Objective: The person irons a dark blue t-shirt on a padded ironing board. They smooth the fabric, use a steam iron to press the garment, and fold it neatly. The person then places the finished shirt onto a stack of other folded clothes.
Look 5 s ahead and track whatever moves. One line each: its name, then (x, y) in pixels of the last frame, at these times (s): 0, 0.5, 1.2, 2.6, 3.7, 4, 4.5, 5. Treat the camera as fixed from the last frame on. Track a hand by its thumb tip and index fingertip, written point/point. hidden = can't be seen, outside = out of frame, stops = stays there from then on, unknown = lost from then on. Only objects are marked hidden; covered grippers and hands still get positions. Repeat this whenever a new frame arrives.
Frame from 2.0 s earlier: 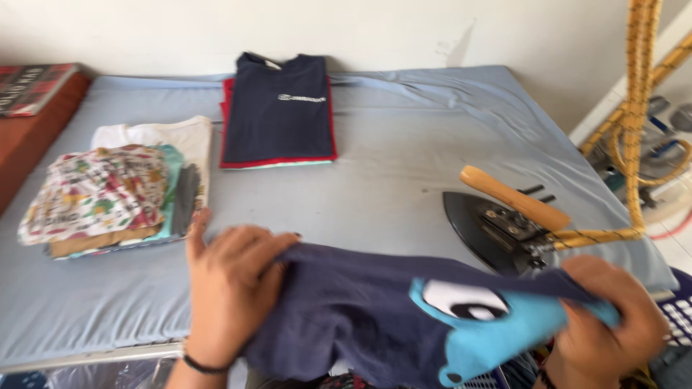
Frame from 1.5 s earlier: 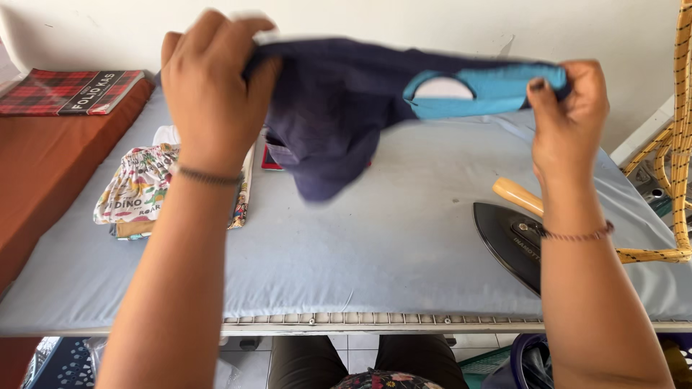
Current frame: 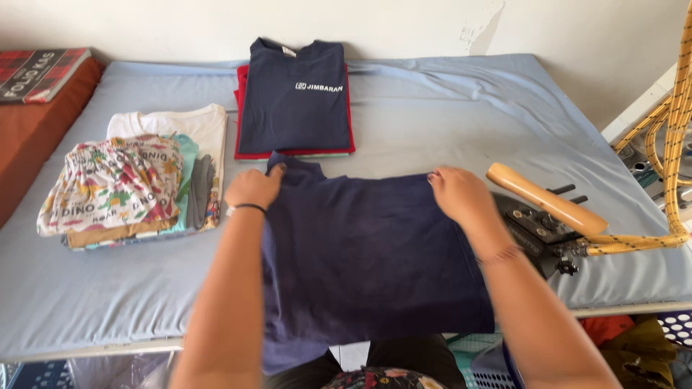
dark blue t-shirt with cartoon print: (370, 257) (365, 249) (362, 262) (347, 252) stops
steam iron with wooden handle: (535, 227) (535, 227) (535, 227) (535, 227) (436, 268) (431, 229) (427, 203) (408, 227)
left hand: (281, 170)/(257, 181) (267, 152)/(249, 142) (264, 161)/(254, 142) (360, 325)/(356, 288) (394, 333)/(396, 297) (393, 335)/(395, 299) stops
right hand: (432, 174)/(438, 179) (429, 154)/(438, 155) (361, 232)/(356, 197) (541, 241)/(553, 205) (450, 254)/(433, 224) (446, 213)/(429, 184) (434, 190)/(421, 164) (413, 211)/(407, 186)

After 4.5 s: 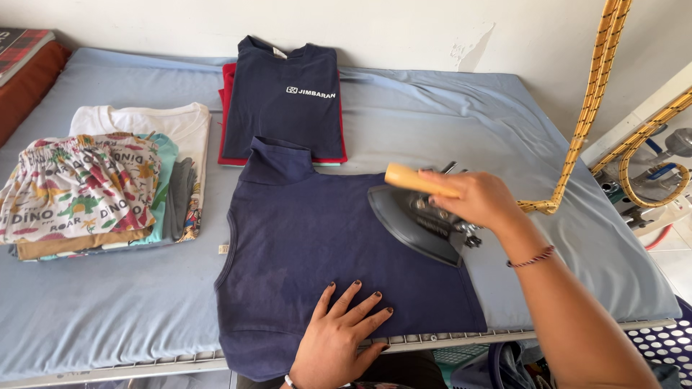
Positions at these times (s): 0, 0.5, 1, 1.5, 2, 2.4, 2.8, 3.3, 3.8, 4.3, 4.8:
steam iron with wooden handle: (424, 214) (405, 238) (385, 218) (373, 240) (350, 219) (344, 262) (313, 206) (332, 290) (290, 206) (366, 290) (409, 292)
left hand: (384, 347)/(386, 312) (384, 350)/(388, 316) (381, 351)/(384, 320) (382, 353)/(384, 325) (381, 355)/(382, 332) (382, 366)/(384, 344) (333, 333)/(337, 321) (219, 278)/(219, 246) (227, 276)/(235, 258) stops
right hand: (430, 201)/(420, 174) (410, 222)/(405, 196) (388, 203)/(381, 180) (375, 226)/(369, 199) (348, 205)/(342, 179) (340, 249)/(329, 220) (298, 186)/(299, 162) (335, 287)/(312, 260) (273, 184)/(273, 160) (378, 288)/(359, 260) (422, 291)/(405, 258)

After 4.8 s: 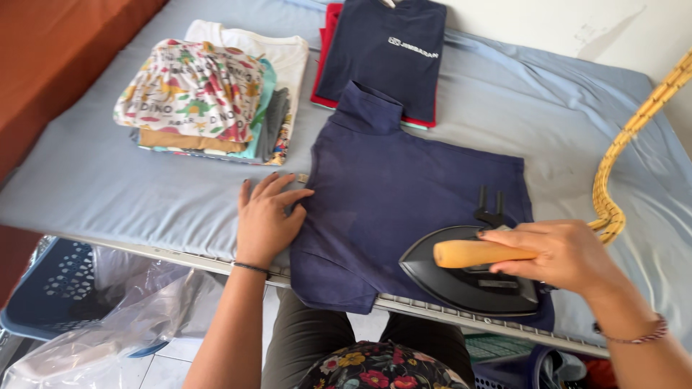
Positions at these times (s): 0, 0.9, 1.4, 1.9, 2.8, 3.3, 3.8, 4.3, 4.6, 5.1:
dark blue t-shirt with cartoon print: (400, 214) (400, 214) (400, 214) (400, 214) (400, 214) (365, 231) (391, 207) (388, 282) (392, 241) (449, 186)
steam iron with wooden handle: (476, 270) (372, 185) (391, 194) (487, 204) (510, 278) (440, 228) (371, 278) (371, 228) (379, 167) (426, 240)
left hand: (300, 207)/(309, 192) (295, 205)/(306, 191) (296, 205)/(309, 194) (294, 206)/(306, 193) (280, 237)/(283, 224) (315, 302)/(295, 302) (305, 309)/(297, 302) (304, 303)/(296, 298) (301, 306)/(292, 295) (353, 241)/(342, 200)
right hand: (496, 270)/(486, 235) (370, 164)/(377, 138) (393, 178)/(396, 151) (497, 185)/(507, 161) (530, 279)/(525, 244) (451, 214)/(449, 183) (386, 279)/(366, 247) (374, 218)/(371, 185) (377, 145)/(383, 121) (435, 227)/(431, 196)

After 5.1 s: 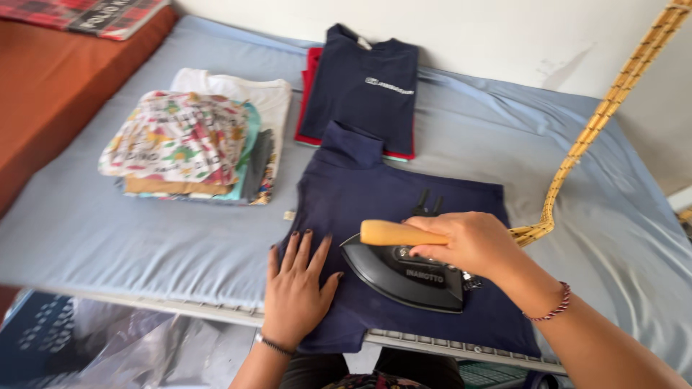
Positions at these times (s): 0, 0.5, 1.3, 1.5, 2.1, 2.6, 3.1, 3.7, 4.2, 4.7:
dark blue t-shirt with cartoon print: (389, 211) (389, 211) (389, 211) (389, 211) (408, 273) (406, 275) (396, 264) (404, 275) (408, 271) (408, 271)
steam iron with wooden handle: (409, 266) (498, 212) (573, 259) (582, 256) (582, 256) (582, 256) (582, 256) (582, 256) (579, 257) (603, 243)
left hand: (338, 271)/(325, 232) (338, 272)/(329, 236) (302, 292)/(277, 264) (287, 321)/(263, 319) (265, 346)/(258, 339) (294, 194)/(284, 204) (325, 148)/(317, 153) (326, 149)/(318, 152) (399, 185)/(396, 180) (414, 210)/(422, 195)
right hand: (416, 253)/(410, 223) (508, 193)/(518, 176) (583, 244)/(603, 217) (548, 320)/(548, 287) (551, 369)/(534, 352) (488, 255)/(486, 250) (371, 174)/(387, 178) (381, 221)/(380, 187) (599, 260)/(605, 224) (628, 242)/(644, 209)

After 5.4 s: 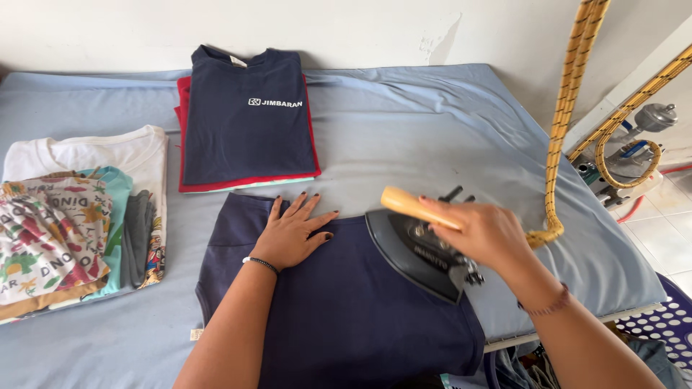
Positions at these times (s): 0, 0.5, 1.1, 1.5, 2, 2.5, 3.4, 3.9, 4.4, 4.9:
dark blue t-shirt with cartoon print: (341, 300) (341, 300) (336, 324) (337, 317) (338, 323) (341, 321) (346, 322) (344, 317) (339, 314) (337, 322)
steam iron with wooden handle: (424, 244) (378, 264) (303, 277) (266, 249) (256, 264) (257, 265) (267, 268) (261, 256) (247, 256) (302, 275)
left hand: (329, 235)/(336, 213) (313, 221)/(327, 196) (234, 198)/(228, 197) (231, 198)/(224, 197) (231, 195)/(226, 199) (213, 190)/(216, 193) (223, 198)/(223, 198) (219, 197)/(220, 198) (204, 190)/(212, 194) (235, 205)/(233, 196)
right hand: (434, 226)/(420, 198) (389, 249)/(370, 223) (320, 254)/(294, 230) (273, 228)/(252, 196) (266, 239)/(244, 209) (268, 242)/(249, 209) (281, 242)/(263, 210) (277, 229)/(258, 195) (260, 228)/(240, 198) (320, 251)/(294, 218)

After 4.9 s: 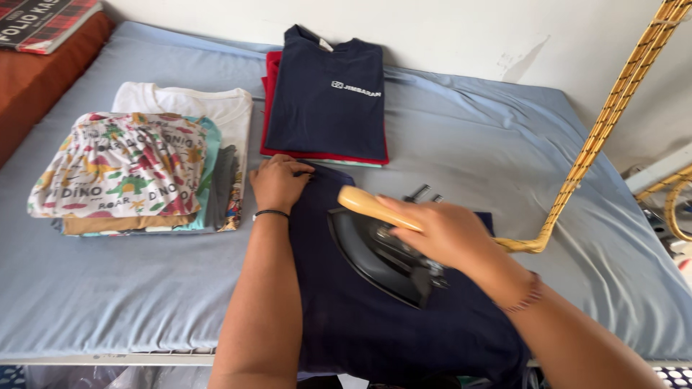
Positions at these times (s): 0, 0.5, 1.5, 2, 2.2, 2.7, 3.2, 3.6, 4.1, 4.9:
dark blue t-shirt with cartoon print: (384, 308) (387, 285) (376, 294) (383, 290) (385, 288) (389, 284) (402, 242) (406, 248) (405, 251) (394, 249)
steam iron with wooden handle: (387, 249) (506, 259) (353, 210) (442, 246) (504, 246) (575, 247) stops
left hand: (309, 178)/(309, 169) (308, 176)/(307, 168) (300, 176)/(300, 162) (305, 174)/(295, 169) (306, 172)/(295, 171) (310, 177)/(307, 167) (319, 108)/(322, 99) (329, 202)/(329, 181) (306, 346)/(316, 337) (285, 241)/(278, 224)
right hand: (397, 233)/(380, 197) (527, 250)/(531, 216) (362, 189)/(352, 159) (457, 235)/(445, 199) (522, 240)/(523, 205) (478, 223)/(492, 204) (515, 175)/(525, 177) (487, 245)/(486, 228) (510, 323)/(512, 318) (445, 335)/(447, 288)

